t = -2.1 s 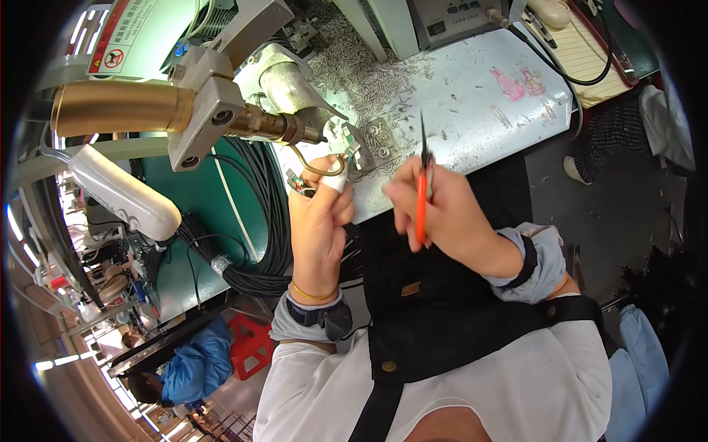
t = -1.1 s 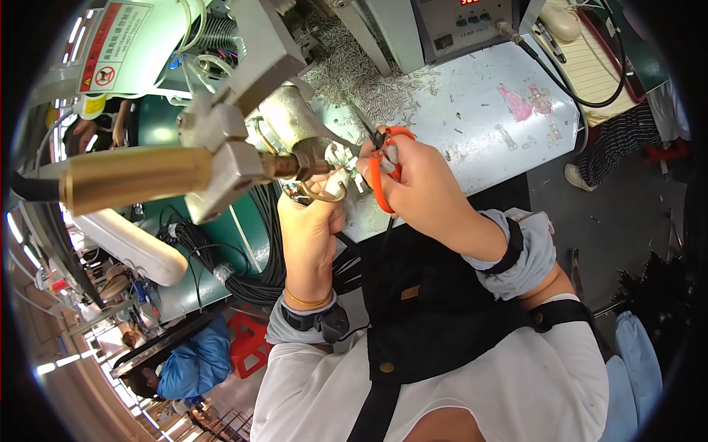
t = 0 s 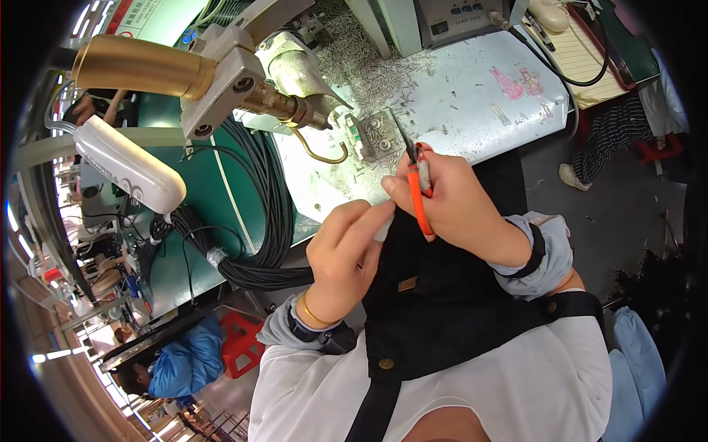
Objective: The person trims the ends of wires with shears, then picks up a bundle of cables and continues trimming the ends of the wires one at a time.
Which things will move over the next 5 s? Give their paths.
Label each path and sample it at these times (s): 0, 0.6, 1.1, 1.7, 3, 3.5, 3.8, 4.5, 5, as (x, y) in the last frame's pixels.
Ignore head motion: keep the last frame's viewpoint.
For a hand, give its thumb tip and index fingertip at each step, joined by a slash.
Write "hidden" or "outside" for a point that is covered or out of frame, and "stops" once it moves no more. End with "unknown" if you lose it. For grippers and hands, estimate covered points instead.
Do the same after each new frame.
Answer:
orange-handled shears: (418, 182) (424, 234) (429, 208) (404, 222) (378, 131) (485, 164) (414, 195) (406, 193) (422, 228)
black cable with metal plug: hidden hidden (353, 224) (353, 217) (333, 158) (346, 196) (381, 221) (365, 212) (370, 209)
left hand: (371, 218)/(378, 210) (368, 220)/(367, 207) (371, 214)/(364, 203) (366, 213)/(355, 200) (336, 153)/(334, 155) (328, 190)/(361, 186) (368, 201)/(382, 184) (359, 214)/(351, 206) (368, 227)/(367, 204)
right hand: (392, 189)/(408, 193) (400, 216)/(386, 205) (390, 202)/(392, 199) (384, 234)/(411, 222) (361, 142)/(369, 144) (429, 143)/(429, 146) (386, 193)/(396, 194) (372, 209)/(381, 219) (402, 208)/(387, 204)

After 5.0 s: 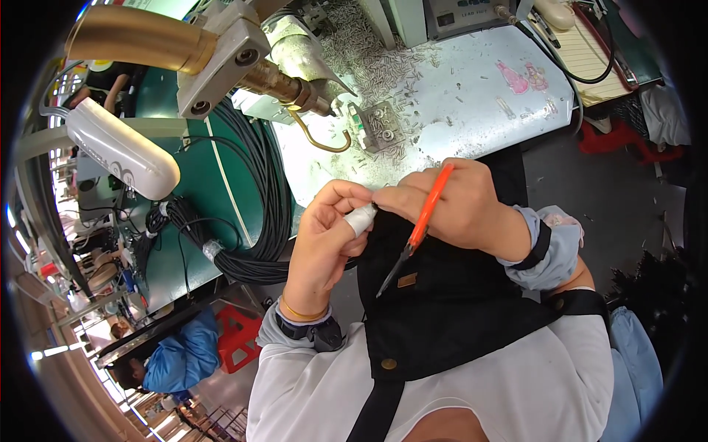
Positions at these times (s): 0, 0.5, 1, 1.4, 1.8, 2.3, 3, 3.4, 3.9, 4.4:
orange-handled shears: (424, 221) (425, 188) (401, 217) (416, 140) (392, 110) (417, 206) (427, 231) (447, 191) (407, 128) (378, 112)
black cable with metal plug: (371, 201) (363, 202) (367, 187) (345, 135) (335, 141) (377, 249) (385, 255) (381, 247) (343, 145) (342, 135)
left hand: (368, 220)/(368, 196) (368, 206)/(359, 192) (362, 202)/(353, 188) (336, 136)/(333, 131) (332, 154)/(330, 149) (379, 260)/(376, 245) (383, 267)/(385, 251) (381, 255)/(378, 239) (338, 149)/(339, 141) (333, 133)/(338, 133)
right hand: (403, 200)/(389, 195) (383, 190)/(388, 198) (384, 224)/(410, 221) (387, 145)/(398, 158) (369, 119)/(375, 127) (396, 212)/(407, 216) (399, 243)/(413, 243) (410, 206)/(424, 219) (383, 136)/(393, 142) (365, 119)/(383, 128)

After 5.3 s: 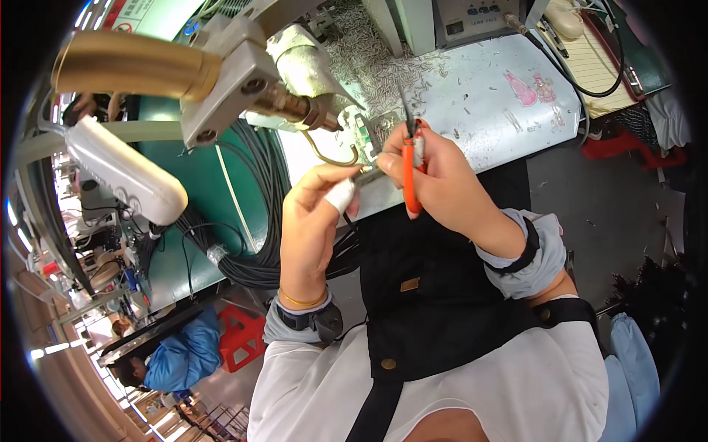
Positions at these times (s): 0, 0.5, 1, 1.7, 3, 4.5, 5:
orange-handled shears: (412, 160) (462, 224) (420, 241) (393, 250) (368, 267) (220, 267) (244, 269)
bundle of black cables: (272, 197) (280, 208) (217, 222) (219, 211) (259, 134) (237, 325) (218, 313)
left hand: (351, 190)/(349, 171) (301, 244)/(269, 223) (262, 235)/(242, 217) (237, 225)/(216, 218) (272, 112)/(237, 101) (205, 313)/(201, 303) (203, 288)/(200, 279)
right hand: (384, 160)/(395, 166) (432, 214)/(441, 221) (397, 245)/(408, 247) (374, 260)/(386, 256) (345, 276)/(340, 271) (205, 274)/(208, 265) (230, 287)/(230, 278)

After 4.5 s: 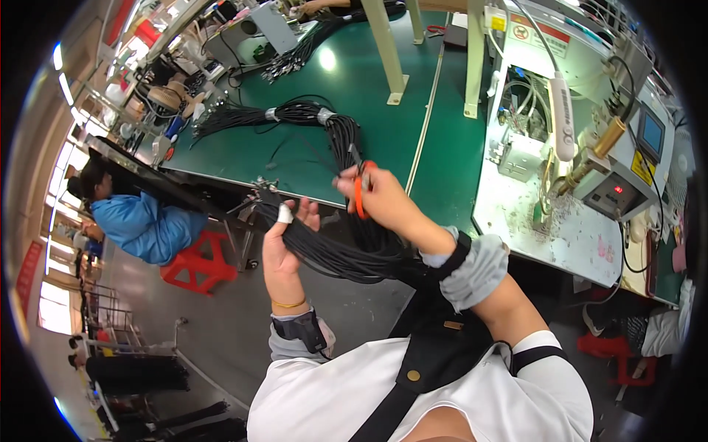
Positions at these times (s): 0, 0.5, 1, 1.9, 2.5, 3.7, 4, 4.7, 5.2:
orange-handled shears: (361, 190) (410, 210) (406, 262) (442, 257) (449, 253) (490, 259) (469, 256) (462, 266) (476, 257)
bundle of black cables: (315, 245) (333, 216) (347, 199) (374, 205) (394, 201) (380, 230) (405, 208) (386, 206) (390, 209)
left hand: (278, 208)/(286, 198) (321, 189)/(324, 180) (355, 197)/(360, 188) (395, 229)/(391, 207) (435, 222)/(438, 201) (375, 207)/(393, 195) (445, 230)/(456, 219) (434, 225)/(433, 211) (425, 219)/(425, 211)
right hand: (345, 181)/(346, 179) (380, 210)/(376, 205) (400, 268)/(400, 238) (423, 244)/(426, 241) (431, 243)/(435, 237) (466, 237)/(458, 228) (446, 241)/(446, 231) (447, 250)/(444, 231) (457, 239)/(455, 224)

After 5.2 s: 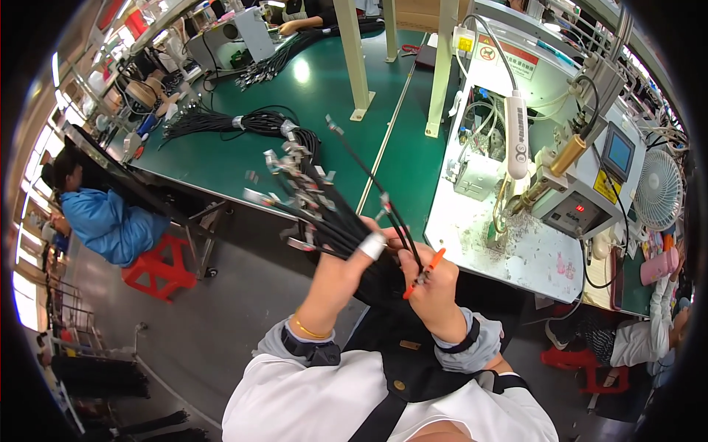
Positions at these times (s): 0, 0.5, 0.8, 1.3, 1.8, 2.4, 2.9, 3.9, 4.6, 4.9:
orange-handled shears: (424, 274) (410, 292) (433, 309) (494, 352) (531, 325) (571, 301) (497, 318) (492, 269) (449, 298) (464, 282)
bundle of black cables: (337, 224) (328, 220) (331, 223) (449, 308) (470, 318) (458, 304) (472, 265) (457, 288) (455, 254) (430, 261)
left hand: (370, 235)/(372, 227) (352, 216)/(364, 206) (364, 237)/(379, 222) (454, 327)/(467, 312) (453, 334)/(473, 319) (456, 315)/(470, 304) (464, 293)/(473, 286) (469, 299)/(475, 288) (435, 305)/(445, 276) (429, 265)/(434, 258)
right hand: (404, 255)/(402, 241) (400, 285)/(395, 261) (417, 311)/(413, 284) (469, 346)/(481, 293) (502, 331)/(506, 285) (533, 280)/(547, 247) (476, 319)/(491, 273) (485, 272)/(481, 251) (445, 298)/(440, 270) (455, 290)/(459, 261)

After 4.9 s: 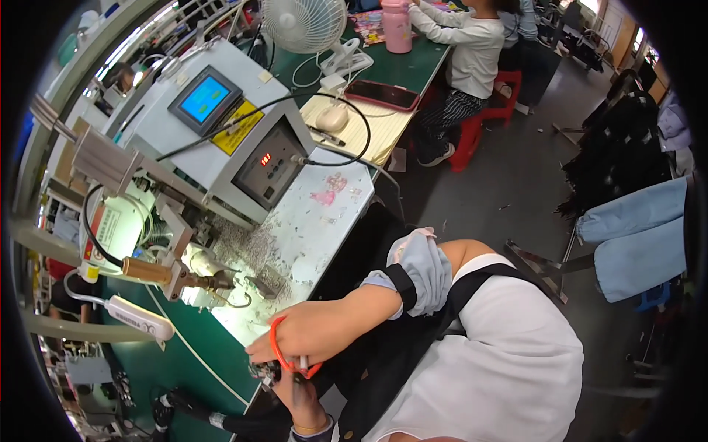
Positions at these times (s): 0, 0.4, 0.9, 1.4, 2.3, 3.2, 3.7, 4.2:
orange-handled shears: (288, 356) (290, 327) (298, 316) (297, 320) (307, 328) (311, 335) (316, 329) (319, 327)
bundle of black cables: (268, 371) (257, 363) (281, 365) (265, 370) (265, 374) (261, 358) (273, 369) (261, 367)
left hand: (279, 360)/(278, 347) (281, 352)/(273, 343) (301, 351)/(288, 344) (294, 356)/(287, 347) (288, 361)/(291, 355) (283, 351)/(283, 344) stops
right hand: (294, 365)/(263, 362) (282, 341)/(283, 334) (282, 329)/(304, 335) (280, 336)/(305, 346) (296, 350)/(312, 349) (291, 344)/(291, 339) (297, 336)/(291, 334) (309, 341)/(316, 327)

